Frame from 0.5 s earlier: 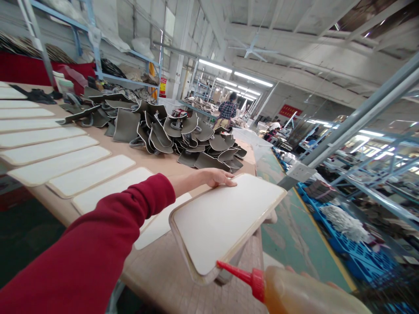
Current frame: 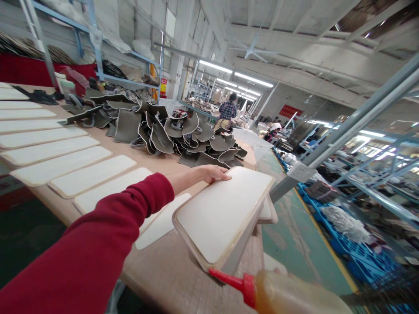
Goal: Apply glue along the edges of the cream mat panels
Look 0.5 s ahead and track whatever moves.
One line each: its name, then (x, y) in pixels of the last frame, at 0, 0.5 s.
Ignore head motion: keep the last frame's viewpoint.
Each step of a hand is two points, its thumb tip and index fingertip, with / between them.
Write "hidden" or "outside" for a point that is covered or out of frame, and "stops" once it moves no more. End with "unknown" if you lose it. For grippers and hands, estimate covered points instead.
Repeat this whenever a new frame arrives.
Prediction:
cream mat panel: (224, 214) (225, 229)
left hand: (235, 182)/(236, 177) (244, 191)/(238, 176)

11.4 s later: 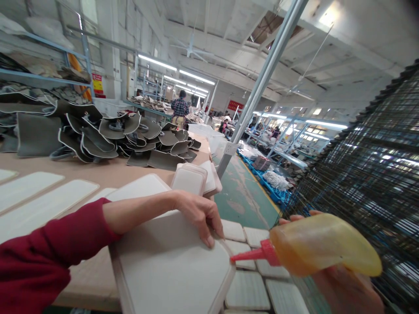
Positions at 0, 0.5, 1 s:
cream mat panel: (172, 266) (175, 257) (177, 257)
left hand: (211, 255)/(221, 254) (214, 235)/(210, 236) (214, 225)/(209, 225)

